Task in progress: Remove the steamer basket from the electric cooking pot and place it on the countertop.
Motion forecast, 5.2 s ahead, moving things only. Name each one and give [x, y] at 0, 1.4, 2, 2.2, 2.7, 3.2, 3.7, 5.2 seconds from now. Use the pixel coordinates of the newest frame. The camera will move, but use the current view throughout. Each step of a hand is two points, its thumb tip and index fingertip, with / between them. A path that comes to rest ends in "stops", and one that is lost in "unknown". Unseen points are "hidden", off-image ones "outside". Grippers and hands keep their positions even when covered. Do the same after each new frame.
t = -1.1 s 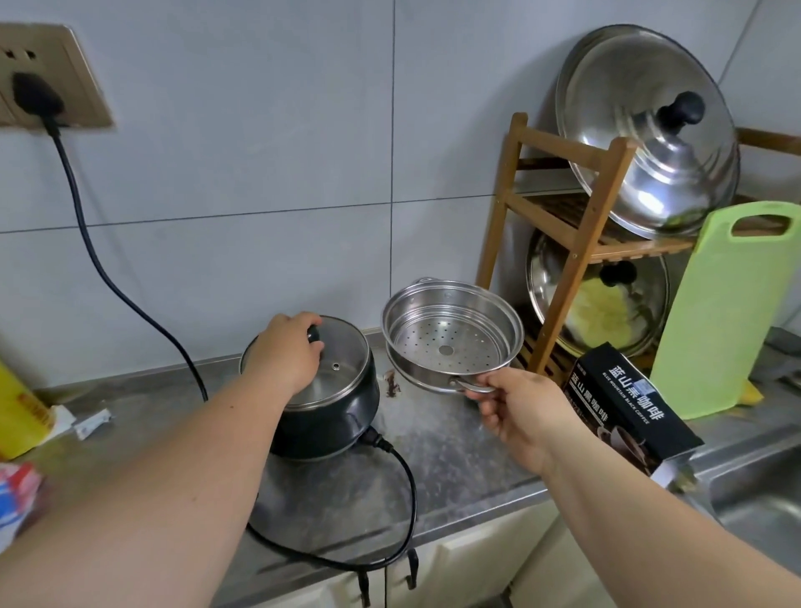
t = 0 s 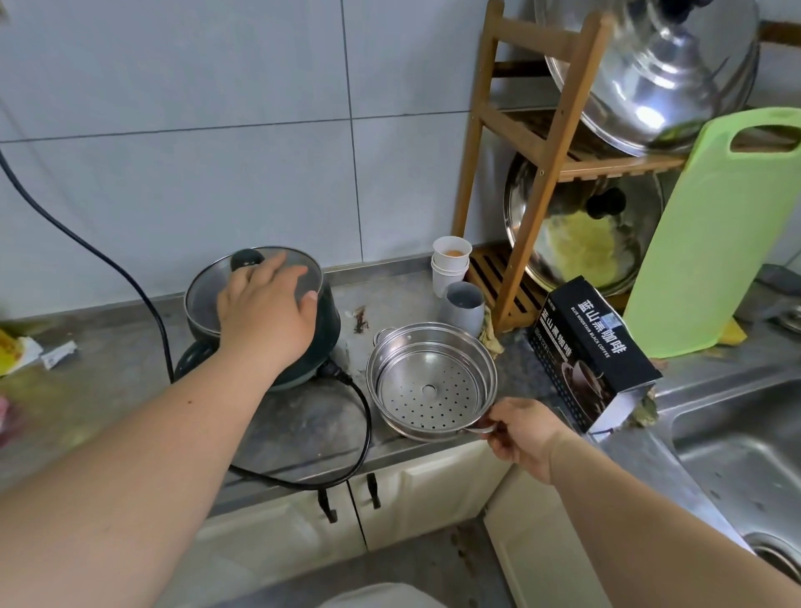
stainless steel steamer basket: [431, 381] [230, 384] stops
dark green electric pot with glass lid: [265, 320] [222, 258] [141, 220] [118, 225] [80, 282] [157, 359] [186, 356] [219, 345]
black power cord: [328, 484] [255, 450] [273, 407] [295, 372] [315, 299] [314, 291] [308, 263] [242, 249]
left hand: [310, 288]/[302, 262] [142, 316]/[134, 301] [58, 278]/[49, 261] [49, 290]/[33, 274] outside [145, 424]/[137, 420] [248, 382]/[240, 394] [104, 392]/[121, 337]
right hand: [489, 415]/[477, 418] [252, 450]/[262, 452] [284, 387]/[288, 388] [307, 374]/[312, 371] [339, 280]/[318, 288] [331, 286]/[321, 282] [313, 287]/[307, 286] [285, 366]/[302, 316]

